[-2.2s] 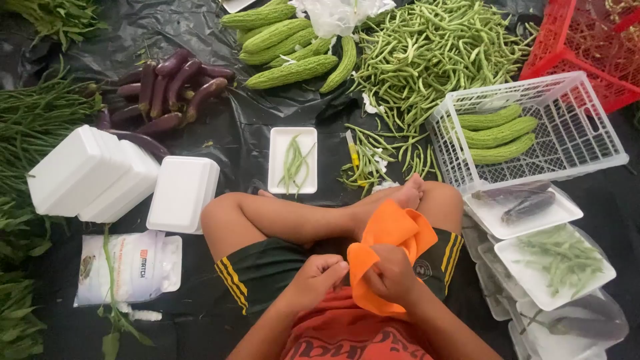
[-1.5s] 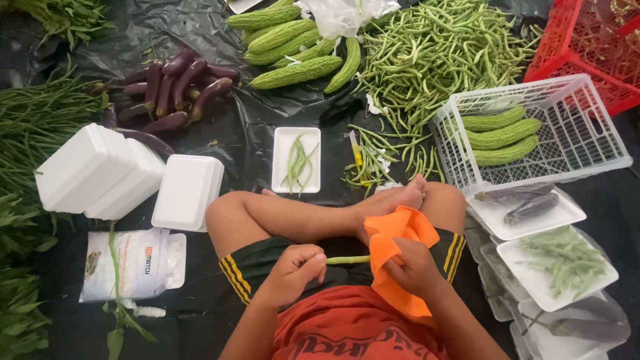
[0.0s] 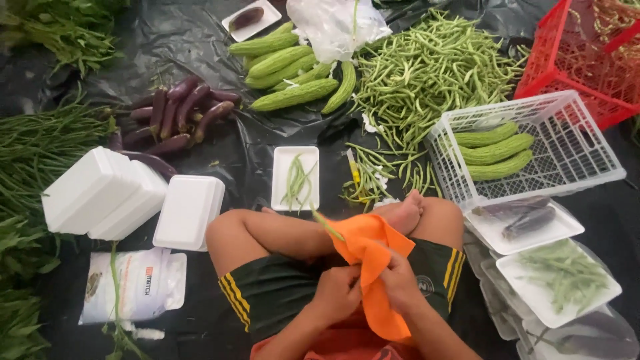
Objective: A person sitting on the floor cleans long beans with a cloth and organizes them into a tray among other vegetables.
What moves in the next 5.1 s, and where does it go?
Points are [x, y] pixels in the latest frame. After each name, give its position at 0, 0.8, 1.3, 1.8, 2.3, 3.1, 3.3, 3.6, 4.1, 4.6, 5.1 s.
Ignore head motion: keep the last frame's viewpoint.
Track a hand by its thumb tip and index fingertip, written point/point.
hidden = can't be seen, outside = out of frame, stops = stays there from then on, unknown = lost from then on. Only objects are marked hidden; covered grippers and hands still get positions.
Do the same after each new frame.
orange cloth: [376, 262] [419, 248] [407, 257] [427, 253] [426, 260] [413, 246] [410, 249] [405, 258] [409, 247] [411, 248] [412, 240]
green bean: [333, 231] [389, 265] [385, 272] [389, 275] [302, 197] [301, 180] [302, 177] hidden hidden hidden hidden
left hand: [364, 284]/[368, 279] [360, 284]/[351, 293] [376, 288]/[376, 275] [353, 289]/[356, 285] [309, 210]/[306, 213] [306, 188]/[302, 193] [316, 192]/[310, 196] [358, 184]/[351, 189] [382, 136]/[378, 147] [394, 123]/[396, 109] [394, 116]/[395, 113]
right hand: [372, 262]/[364, 252] [436, 280]/[427, 269] [462, 276]/[451, 265] [488, 238]/[474, 226] [484, 205]/[470, 197] [451, 193]/[439, 203] [447, 199]/[434, 209] [424, 210]/[420, 212] [426, 206]/[421, 215] [421, 207]/[418, 207] [426, 200]/[425, 214]

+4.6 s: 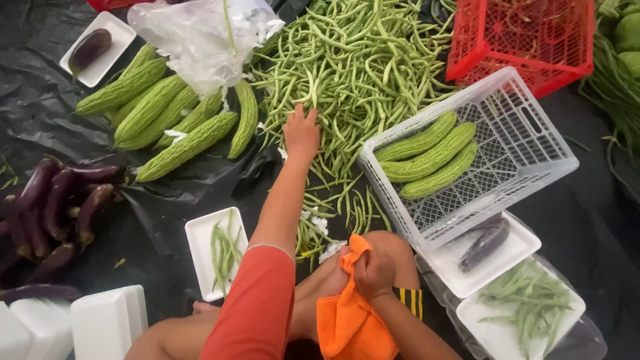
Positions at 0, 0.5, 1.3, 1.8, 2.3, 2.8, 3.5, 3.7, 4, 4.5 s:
orange cloth: [354, 312] [352, 313] [351, 310] [351, 313] [350, 314] [384, 304] [410, 324] [407, 327] [406, 331] outside
green bean: hidden hidden [312, 105] [305, 129] [271, 297] [264, 325] [269, 314] [233, 311] [175, 359] outside
curved green bean: hidden hidden [316, 97] [309, 119] [276, 278] [259, 318] [268, 309] [228, 312] [170, 355] outside
left hand: [316, 128]/[313, 111] [312, 125]/[312, 122] [318, 123]/[304, 121] [313, 144]/[312, 151] [271, 286]/[286, 281] [268, 335]/[276, 318] [264, 321]/[265, 311] [224, 329]/[225, 319] outside/[167, 353] outside/[231, 356]
right hand: [360, 254]/[358, 250] [362, 251]/[364, 270] [363, 249]/[364, 266] [362, 247]/[363, 261] [362, 248]/[364, 251] [428, 255]/[425, 248] [477, 294]/[467, 290] [468, 296]/[460, 293] [469, 306]/[460, 301] outside

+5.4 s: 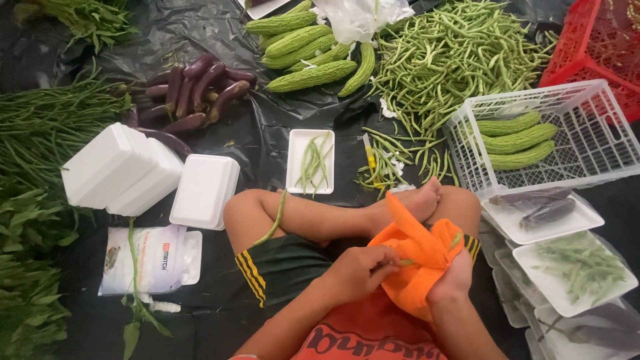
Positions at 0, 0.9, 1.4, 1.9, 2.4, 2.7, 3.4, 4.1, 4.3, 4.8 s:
orange cloth: [417, 257] [401, 253] [386, 248] [385, 252] [414, 251] [412, 243] [384, 264] [386, 261] [390, 268] [384, 269]
green bean: [425, 256] [363, 219] [368, 221] [361, 229] [355, 237] [368, 203] [380, 250] [394, 302] [415, 291] [397, 287]
left hand: [390, 271]/[394, 267] [371, 250]/[379, 245] [365, 267]/[372, 270] [357, 283]/[362, 287] [327, 253]/[341, 267] [356, 240]/[362, 255] [373, 277]/[379, 286] [368, 265]/[371, 241] [373, 265]/[368, 247] [384, 267]/[386, 259]
right hand: [413, 238]/[413, 224] [372, 250]/[363, 229] [360, 265]/[354, 248] [366, 264]/[362, 263] [466, 224]/[454, 207] [444, 239]/[434, 221] [378, 271]/[369, 261] [401, 263]/[380, 256] [413, 251]/[392, 247] [400, 249]/[382, 239]

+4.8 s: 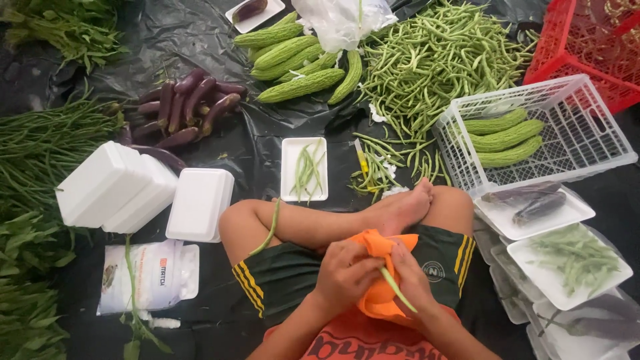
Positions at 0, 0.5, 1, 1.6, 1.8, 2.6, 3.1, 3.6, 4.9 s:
orange cloth: [382, 270] [406, 242] [377, 241] [395, 232] [379, 246] [409, 236] [398, 240] [400, 247] [387, 240]
green bean: [396, 288] [321, 206] [396, 218] [369, 218] [356, 216] [315, 207] [300, 175] hidden hidden
curved green bean: [272, 229] [272, 229] [272, 229] [272, 229] [272, 229] hidden hidden [276, 233] [388, 211]
left hand: [380, 269]/[381, 261] [316, 216]/[332, 204] [378, 263]/[369, 252] [356, 247]/[359, 236] [374, 264]/[375, 260] [302, 190]/[309, 189] [301, 156]/[283, 144] [279, 257]/[265, 252] [368, 236]/[369, 234]
right hand: [397, 250]/[379, 240] [447, 227]/[420, 209] [386, 243]/[404, 210] [418, 232]/[407, 213] [389, 243]/[387, 222] [450, 211]/[445, 198] [430, 209]/[426, 198] [429, 213]/[424, 201] [397, 256]/[384, 245]

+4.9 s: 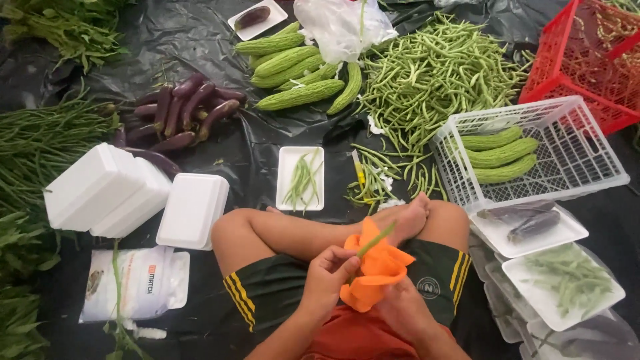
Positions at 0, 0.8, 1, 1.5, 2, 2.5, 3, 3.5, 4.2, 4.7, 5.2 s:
orange cloth: [374, 266] [371, 266] [376, 264] [433, 259] [369, 250] [371, 274] [368, 279] [381, 278] [408, 271] [401, 268] [400, 268]
curved green bean: [374, 241] [398, 258] [373, 257] [316, 255] [375, 278] [353, 270] [341, 270] [289, 237] [298, 183] hidden hidden
left hand: [355, 262]/[356, 259] [363, 285]/[367, 285] [362, 290]/[364, 290] [314, 260]/[319, 254] [369, 288]/[373, 281] [349, 277]/[351, 271] [330, 264]/[335, 263] [262, 203]/[271, 195] [335, 175]/[333, 177] [361, 167]/[366, 163] [364, 159]/[369, 157]
right hand: [383, 282]/[371, 270] [381, 277]/[377, 261] [388, 275]/[389, 262] [466, 266]/[467, 232] [370, 278]/[372, 240] [368, 291]/[367, 243] [367, 299]/[356, 259] [391, 297]/[371, 264] [438, 231]/[426, 230] [433, 220]/[414, 224] [433, 222]/[414, 228]

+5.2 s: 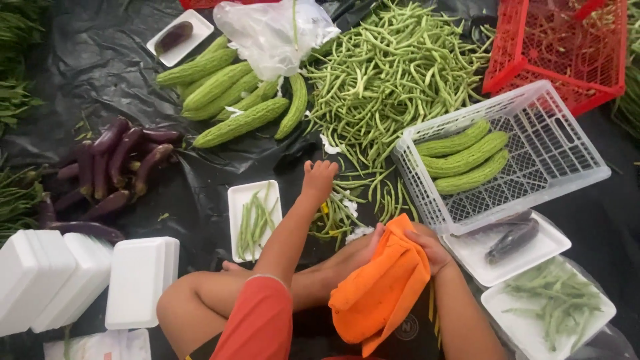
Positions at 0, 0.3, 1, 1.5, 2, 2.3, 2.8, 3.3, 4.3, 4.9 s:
orange cloth: [382, 285] [379, 281] [374, 285] [390, 279] [393, 289] [333, 334] [358, 327] [387, 320] outside [421, 331]
long green bean: [355, 173] [347, 172] [345, 173] [288, 242] [309, 264] [316, 283] [329, 318] outside [355, 342] [299, 340]
left hand: [327, 176]/[332, 174] [323, 183]/[325, 169] [313, 182]/[318, 174] [294, 278]/[301, 264] [296, 302]/[311, 289] [322, 347]/[332, 326] outside outside outside outside
right hand: [411, 232]/[392, 238] [409, 227]/[391, 233] [405, 230]/[386, 239] [418, 233]/[400, 236] [436, 289]/[424, 278] outside outside/[349, 349] [399, 345]/[391, 327] outside/[363, 317] [471, 344]/[456, 291]

